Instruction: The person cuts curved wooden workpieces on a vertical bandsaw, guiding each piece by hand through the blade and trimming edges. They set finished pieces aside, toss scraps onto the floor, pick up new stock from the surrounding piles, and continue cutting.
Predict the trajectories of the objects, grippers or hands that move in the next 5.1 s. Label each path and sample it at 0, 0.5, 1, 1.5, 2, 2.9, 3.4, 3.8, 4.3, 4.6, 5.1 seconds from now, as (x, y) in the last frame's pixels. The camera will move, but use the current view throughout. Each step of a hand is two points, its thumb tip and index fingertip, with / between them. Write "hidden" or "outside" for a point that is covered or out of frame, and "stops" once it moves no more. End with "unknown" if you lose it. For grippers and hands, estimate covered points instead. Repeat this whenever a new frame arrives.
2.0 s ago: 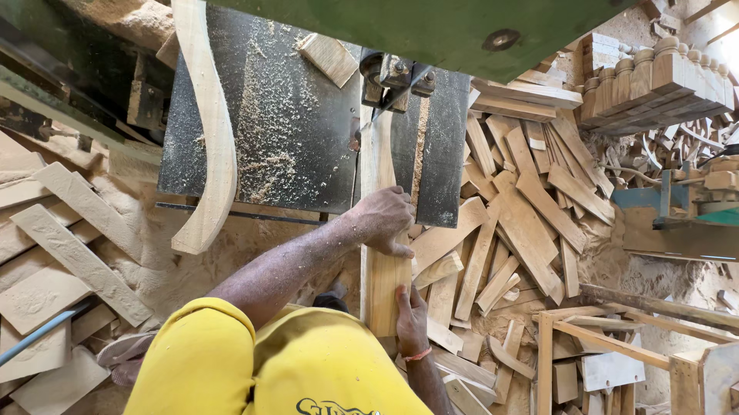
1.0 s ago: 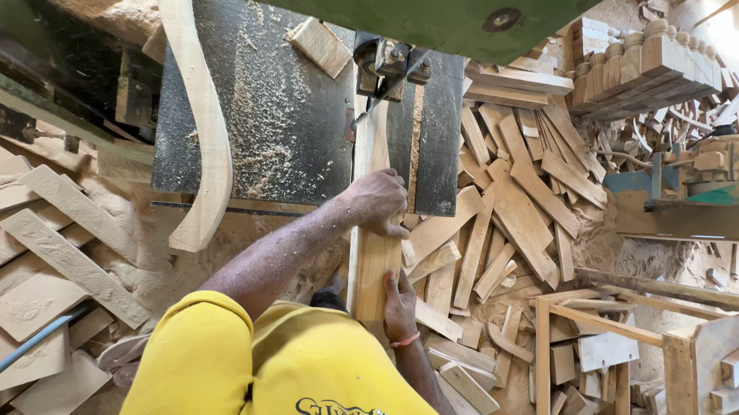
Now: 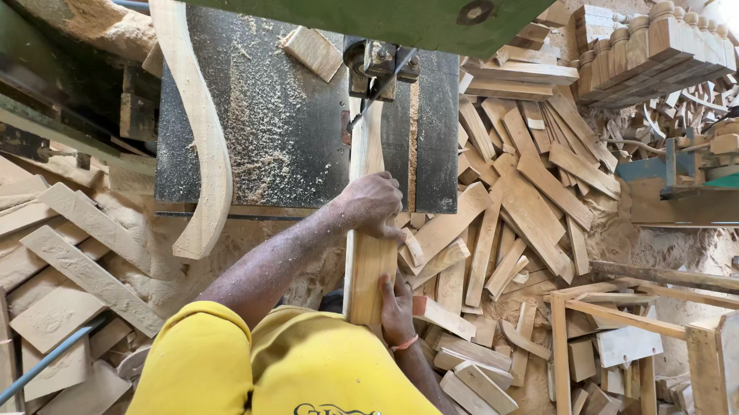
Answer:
curved wooden workpiece: (369, 210) (368, 206) (365, 203) (366, 200) (362, 198) (356, 198) (355, 193) (355, 192) (354, 186) (356, 185) (360, 182)
left hand: (403, 243)/(379, 218) (403, 239)/(376, 212) (400, 237)/(371, 210) (398, 232)/(372, 206) (393, 228)/(379, 205) (386, 253)/(384, 233) (384, 246)/(383, 229) (384, 242)/(383, 224) (385, 237)/(381, 218) (380, 217)/(376, 203) (347, 289)/(333, 216)
right hand: (386, 277)/(377, 264) (384, 271)/(376, 258) (378, 267)/(371, 255) (378, 263)/(373, 248) (373, 257)/(366, 247) (368, 263)/(367, 248) (369, 256)/(366, 243) (369, 250)/(365, 239) (370, 243)/(365, 231) (371, 238)/(367, 222) (370, 226)/(367, 212)

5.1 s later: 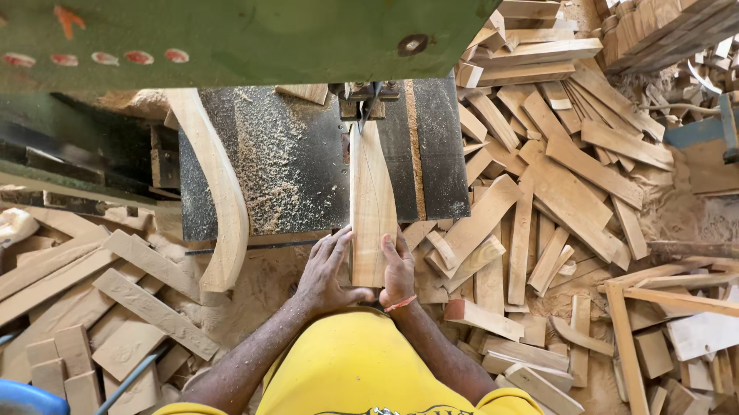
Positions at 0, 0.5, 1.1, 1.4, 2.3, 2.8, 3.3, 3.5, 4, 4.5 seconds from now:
curved wooden workpiece: (372, 194) (371, 195) (368, 195) (368, 192) (366, 183) (366, 178) stops
left hand: (373, 300)/(349, 231) (373, 294)/(345, 231) (367, 291)/(341, 228) (367, 291)/(342, 226) (367, 275)/(340, 216) (366, 269)/(340, 209) (367, 263)/(339, 203) (368, 262)/(338, 201) (368, 261)/(339, 198) (366, 267)/(336, 208)
right hand: (388, 236)/(384, 221) (390, 241)/(396, 220) (386, 241)/(391, 221) (383, 241)/(394, 214) (383, 226)/(392, 201) (382, 219)/(390, 195) (382, 212)/(390, 189) (382, 210)/(390, 187) (382, 210)/(389, 187) (381, 219)/(389, 195)

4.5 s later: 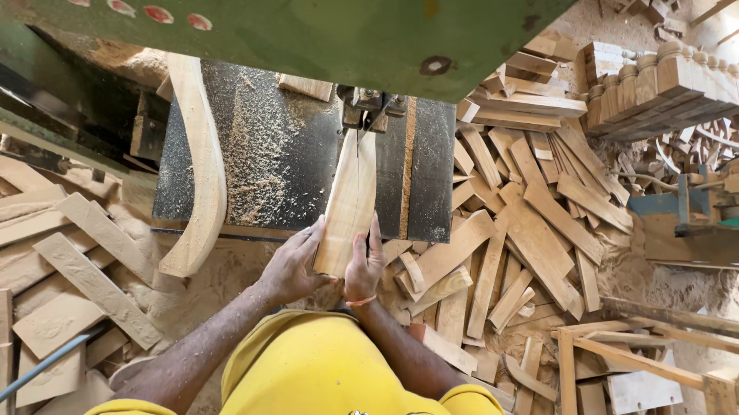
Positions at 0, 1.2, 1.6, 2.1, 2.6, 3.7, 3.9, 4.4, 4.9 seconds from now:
curved wooden workpiece: (351, 188) (351, 177) (352, 174) (352, 170) (351, 167) (351, 159) stops
left hand: (337, 279)/(319, 214) (337, 261)/(319, 202) (340, 257)/(319, 199) (341, 253)/(320, 192) (343, 247)/(320, 187) (347, 236)/(320, 178) (347, 235)/(321, 177) (345, 230)/(322, 174) (347, 225)/(323, 173)
right hand: (361, 233)/(374, 211) (363, 213)/(375, 194) (364, 209)/(375, 190) (364, 204)/(375, 185) (365, 198)/(375, 180) (368, 184)/(376, 168) (368, 182)/(376, 166) (368, 174)/(375, 158) (370, 172)/(375, 156)

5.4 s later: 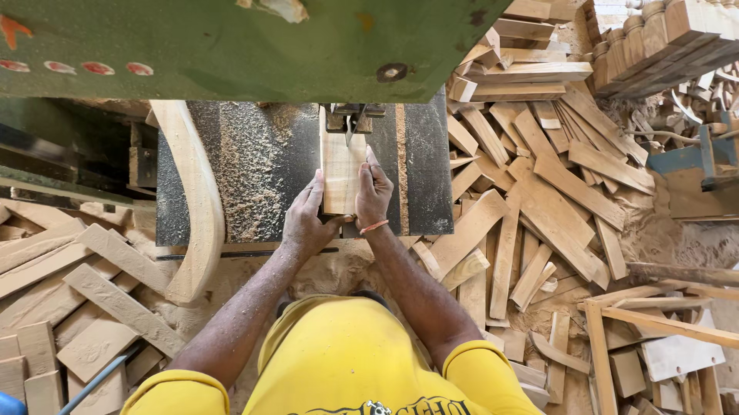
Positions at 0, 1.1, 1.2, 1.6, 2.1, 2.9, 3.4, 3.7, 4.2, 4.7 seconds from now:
left hand: (350, 219)/(317, 170) (353, 209)/(316, 162) (351, 208)/(315, 161) (351, 203)/(317, 158) (350, 198)/(312, 155) (352, 189)/(313, 148) (349, 184)/(310, 145) (349, 183)/(308, 144) (343, 178)/(302, 140) (342, 170)/(300, 133)
right hand: (364, 165)/(356, 167) (363, 146)/(353, 156) (362, 145)/(362, 134) (363, 140)/(360, 130) (362, 133)/(356, 146) (360, 127)/(350, 133) (357, 130)/(347, 123) (354, 126)/(342, 120) (345, 110)/(336, 110) (340, 103)/(335, 109)

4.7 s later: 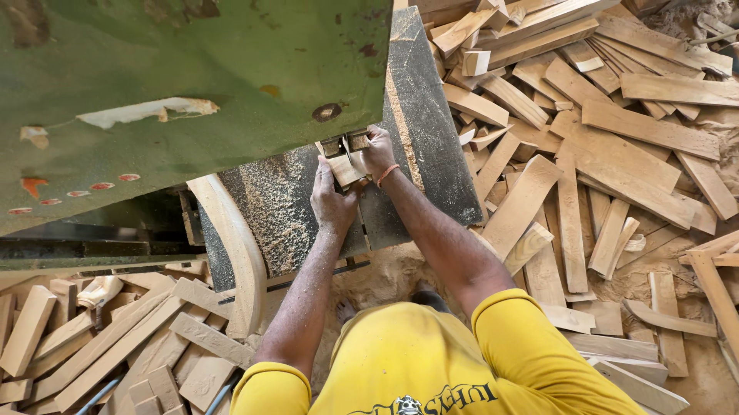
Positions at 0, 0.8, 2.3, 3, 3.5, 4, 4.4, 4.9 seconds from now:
curved wooden workpiece: (348, 165) (349, 168) (385, 124) (416, 168) (453, 165) (452, 138) (453, 128) (453, 126)
left hand: (363, 180)/(315, 156) (320, 142)/(319, 135) (336, 256)/(335, 248) (386, 269)/(375, 236) (415, 198)/(418, 170) (423, 150)/(420, 147) (433, 154)/(417, 141) (424, 149)/(416, 139)
right hand: (341, 118)/(339, 125) (336, 120)/(331, 119) (372, 132)/(375, 97) (410, 235)/(428, 209) (453, 181)/(462, 146) (440, 159)/(455, 126) (438, 151)/(456, 118) (437, 149)/(453, 117)

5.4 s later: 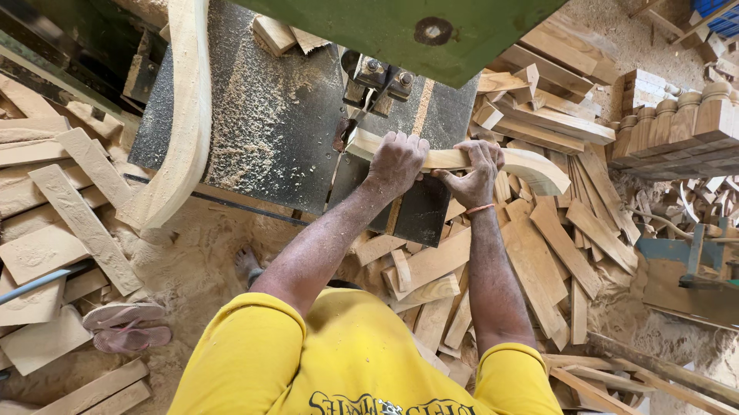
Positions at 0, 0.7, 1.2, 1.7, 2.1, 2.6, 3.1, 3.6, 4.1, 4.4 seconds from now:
curved wooden workpiece: (450, 159) (451, 158) (451, 155) (451, 152) (451, 157) (452, 152) (452, 147) (458, 188) (441, 252) (382, 275)
left hand: (416, 178)/(413, 153) (414, 157)/(413, 148) (418, 166)/(414, 146) (414, 161)/(412, 143) (418, 161)/(411, 150) (421, 163)/(412, 142) (419, 152)/(413, 135) (424, 184)/(423, 181) (392, 284)/(383, 270) (342, 288)/(330, 285)
right hand: (427, 171)/(456, 152) (427, 169)/(457, 150) (429, 165)/(457, 146) (428, 163)/(457, 144) (429, 168)/(457, 150) (430, 161)/(457, 144) (430, 156)/(457, 140) (439, 199)/(469, 175) (386, 309)/(375, 283) (335, 291)/(308, 284)

